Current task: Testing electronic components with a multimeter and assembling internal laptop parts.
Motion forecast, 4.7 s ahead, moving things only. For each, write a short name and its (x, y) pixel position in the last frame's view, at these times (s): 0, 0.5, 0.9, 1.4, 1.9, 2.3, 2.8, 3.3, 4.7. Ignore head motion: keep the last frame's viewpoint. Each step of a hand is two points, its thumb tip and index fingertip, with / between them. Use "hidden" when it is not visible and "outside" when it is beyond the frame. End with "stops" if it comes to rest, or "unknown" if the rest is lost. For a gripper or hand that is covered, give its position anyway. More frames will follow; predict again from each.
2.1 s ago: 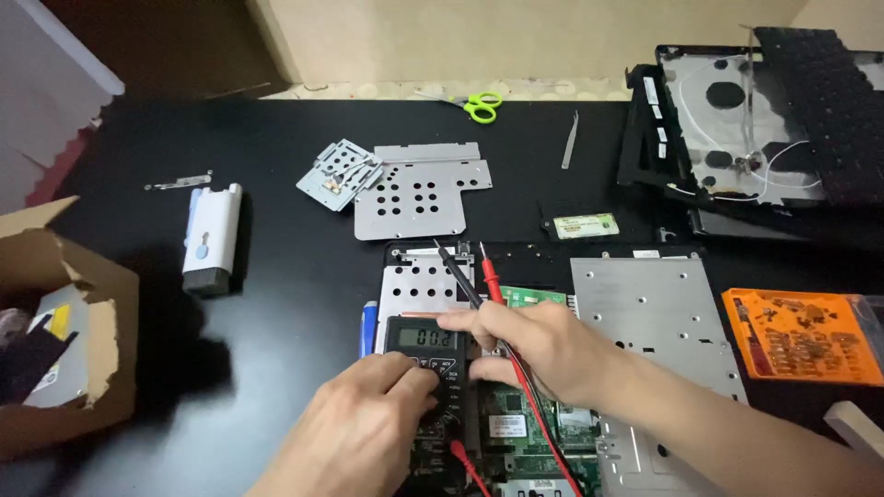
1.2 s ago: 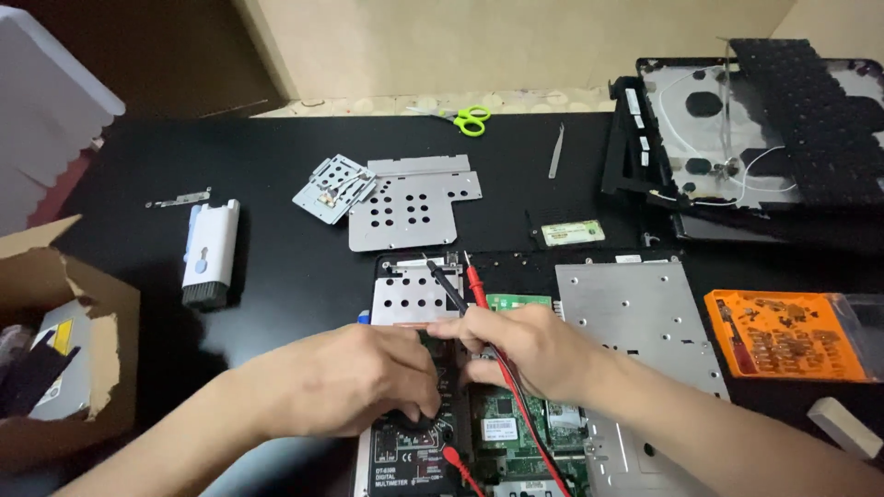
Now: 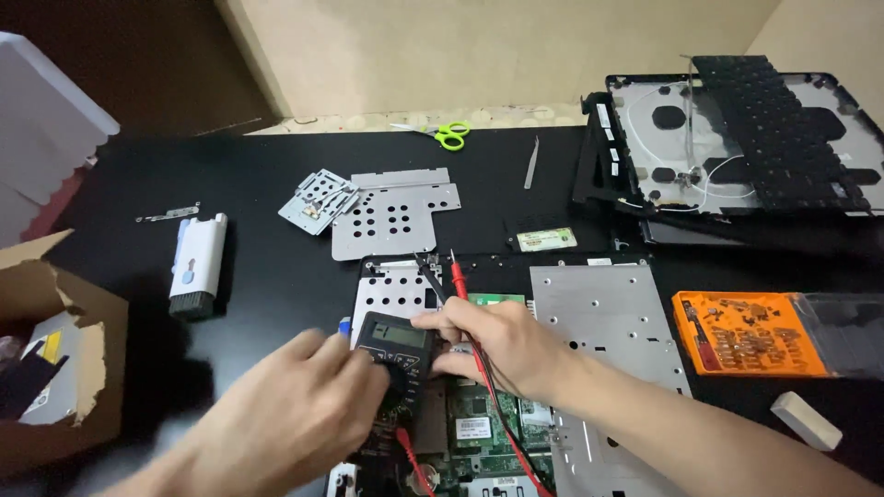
black digital multimeter: (387, 389) (392, 368) (385, 384) (386, 373) (385, 371) (382, 382) stops
left hand: (364, 390)/(349, 403) (387, 402)/(386, 405) (340, 393)/(348, 408) (372, 407)/(371, 417) (379, 403)/(363, 427) (370, 413)/(345, 436) (366, 393)/(354, 400) (383, 412)/(354, 413) (353, 390)/(357, 398)
right hand: (432, 372)/(465, 350) (431, 366)/(461, 349) (432, 367)/(440, 336) (431, 365)/(460, 347) (430, 362)/(459, 348) (431, 363)/(463, 356) (435, 360)/(423, 332) (433, 361)/(447, 343) (433, 361)/(427, 336)

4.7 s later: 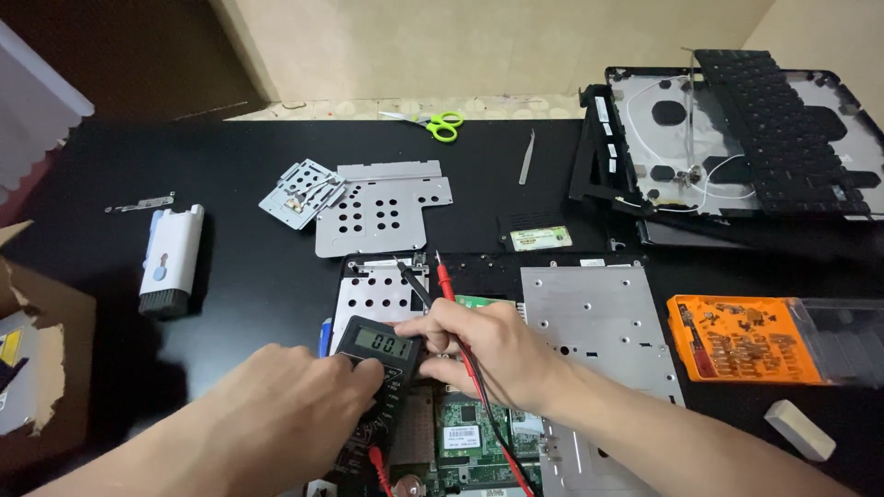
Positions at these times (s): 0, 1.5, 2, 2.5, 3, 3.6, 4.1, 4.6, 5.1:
red test probe: (449, 293) (528, 275) (533, 276) (527, 285) (526, 285) (529, 289) (538, 280) stops
black test probe: (420, 291) (426, 241) (436, 254) (435, 258) (437, 260) (441, 264) stops
left hand: (335, 398)/(339, 405) (453, 252)/(437, 246) (451, 250)/(448, 248) (452, 255)/(447, 253) (455, 257)/(449, 257) (460, 269)/(455, 266) stops
right hand: (420, 368)/(415, 342) (501, 293)/(484, 283) (516, 261)/(497, 286) (491, 285)/(487, 303) (490, 286)/(485, 303) (493, 292)/(487, 308) (508, 261)/(503, 300) stops

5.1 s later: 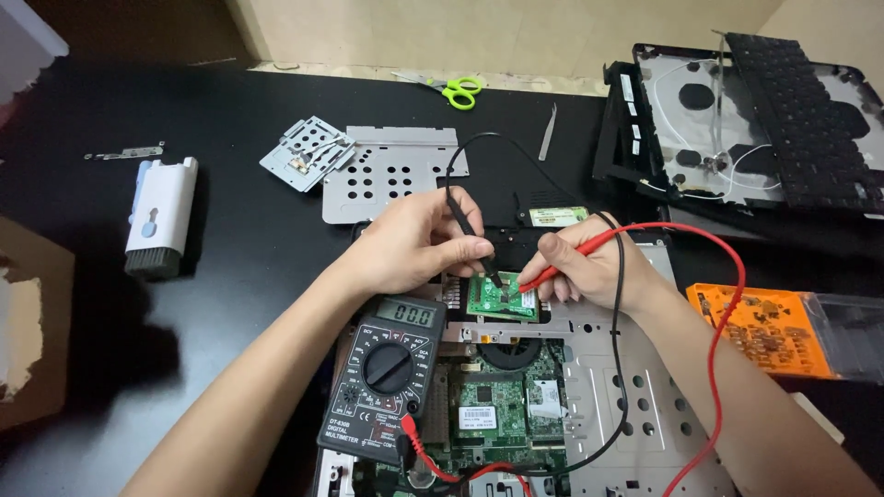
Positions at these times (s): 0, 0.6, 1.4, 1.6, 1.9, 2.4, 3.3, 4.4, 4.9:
black digital multimeter: (385, 376) (385, 376) (385, 376) (385, 376) (385, 376) (374, 378) (376, 379) (378, 407) (378, 407)
red test probe: (565, 261) (566, 250) (568, 247) (578, 237) (561, 238) (469, 344) (480, 331) (557, 240) (538, 278)
black test probe: (471, 239) (465, 228) (463, 222) (464, 223) (505, 213) (478, 379) (498, 370) (550, 232) (454, 170)
small green circuit board: (503, 297) (503, 297) (503, 297) (503, 297) (503, 297) (503, 297) (503, 297) (503, 297) (509, 317)
left hand: (489, 249)/(482, 240) (483, 236)/(476, 230) (485, 231)/(480, 223) (482, 234)/(475, 226) (526, 241)/(515, 224) (382, 384)/(360, 373) (370, 383)/(362, 353) (518, 264)/(511, 231) (451, 199)/(454, 183)
right hand: (537, 237)/(521, 278) (542, 222)/(524, 264) (540, 222)/(522, 264) (577, 206)/(527, 246) (503, 279)/(509, 227) (429, 402)/(457, 372) (431, 386)/(467, 354) (526, 209)/(509, 239) (492, 342)/(531, 288)

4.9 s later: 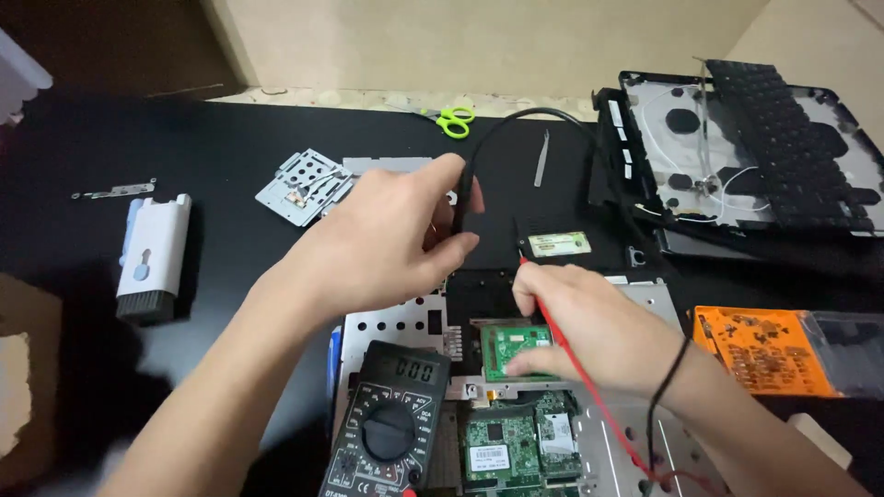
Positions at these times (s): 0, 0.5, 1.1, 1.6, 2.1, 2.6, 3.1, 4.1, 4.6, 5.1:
red test probe: (546, 309) (560, 320) (560, 306) (572, 294) (578, 310) (582, 312) (587, 314) (587, 312) (584, 316) (601, 314)
black test probe: (461, 207) (476, 217) (495, 246) (498, 241) (501, 262) (492, 256) (495, 261) (501, 263) (498, 260) (507, 269)
small green circuit board: (519, 352) (526, 360) (525, 331) (525, 344) stops
left hand: (459, 237)/(461, 220) (476, 248)/(476, 227) (498, 275)/(493, 261) (511, 272)/(505, 240) (519, 281)/(514, 265) (508, 268)/(503, 257) (511, 275)/(508, 261) (514, 281)/(515, 267) (514, 276)/(514, 263) (522, 293)/(520, 275)
right hand: (501, 376)/(539, 320) (523, 368)/(555, 335) (533, 377)/(551, 327) (520, 330)/(573, 309) (618, 264)/(532, 324) (531, 293)/(544, 328) (527, 298)/(542, 336) (529, 298)/(545, 334) (523, 304)/(539, 337) (539, 300)/(553, 344)

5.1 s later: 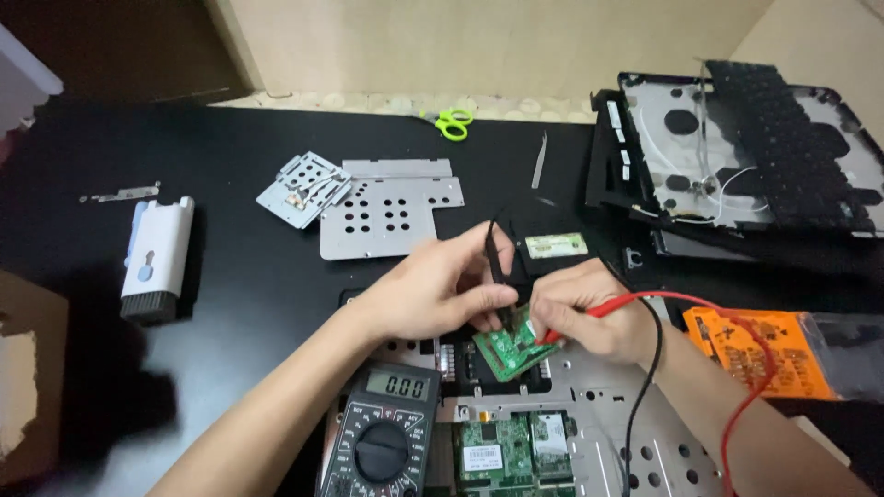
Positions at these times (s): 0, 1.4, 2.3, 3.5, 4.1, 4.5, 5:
black digital multimeter: (381, 453) (381, 453) (380, 448) (384, 431) (387, 427) (388, 430) (393, 431)
red test probe: (590, 315) (575, 317) (566, 422) (455, 371) (456, 375) stops
black test probe: (497, 271) (502, 295) (511, 424) (452, 368) stops
left hand: (512, 294)/(511, 277) (513, 302)/(502, 294) (363, 462)/(384, 444) (387, 431)/(329, 468) (396, 435)/(341, 477) (388, 438)/(349, 463) (375, 451)/(347, 459)
right hand: (528, 301)/(543, 345) (524, 316)/(519, 325) (485, 480)/(430, 430) (428, 470)/(438, 374) (431, 457)/(436, 373) (436, 456)/(434, 381) (433, 461)/(435, 385)

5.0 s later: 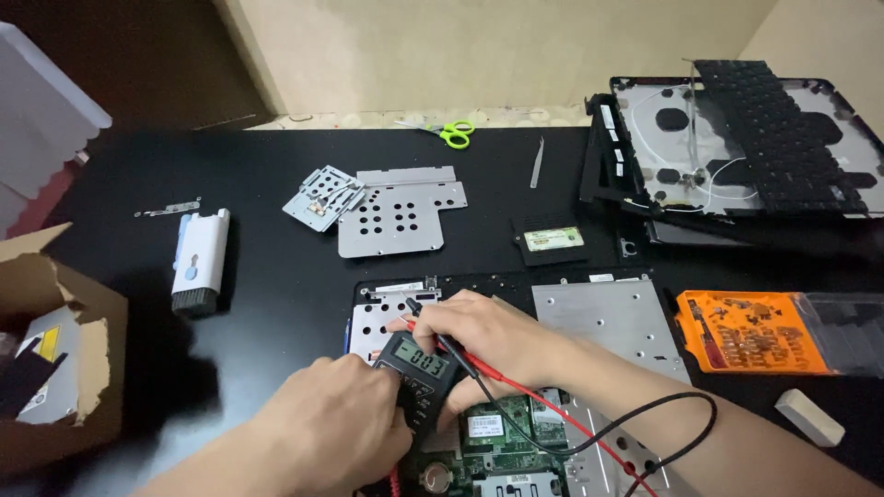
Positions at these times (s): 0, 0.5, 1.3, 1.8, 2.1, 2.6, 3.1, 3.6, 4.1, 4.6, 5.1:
black digital multimeter: (402, 395) (400, 394) (388, 410) (384, 419) stops
red test probe: (457, 352) (457, 351) (538, 313) (540, 279) (533, 256) (533, 273) (548, 272) (549, 283) (530, 296) (530, 302) (520, 301)
black test probe: (450, 345) (450, 342) (516, 305) (535, 260) (545, 248) (520, 257) (539, 254) (530, 271) (504, 287) (457, 254) (447, 249)
small green circuit board: hidden hidden (497, 336) (479, 308) (468, 309) stops
left hand: (387, 415)/(364, 424) (396, 412)/(367, 415) (393, 391)/(345, 386) (442, 260)/(440, 274) (470, 259)/(469, 223) (449, 283)/(453, 278) (483, 278)/(486, 265) (484, 273)/(495, 260) (474, 307)/(481, 276) (456, 272)/(464, 252) (451, 275)/(456, 247)
right hand: (437, 421)/(437, 354) (436, 429)/(439, 351) (519, 303)/(519, 320) (494, 301)/(510, 270) (500, 237)/(478, 231) (492, 252)/(484, 268) (512, 260)/(512, 226) (495, 269)/(512, 264) (488, 308)/(498, 287) (493, 322)/(496, 310) (487, 321)/(489, 311)

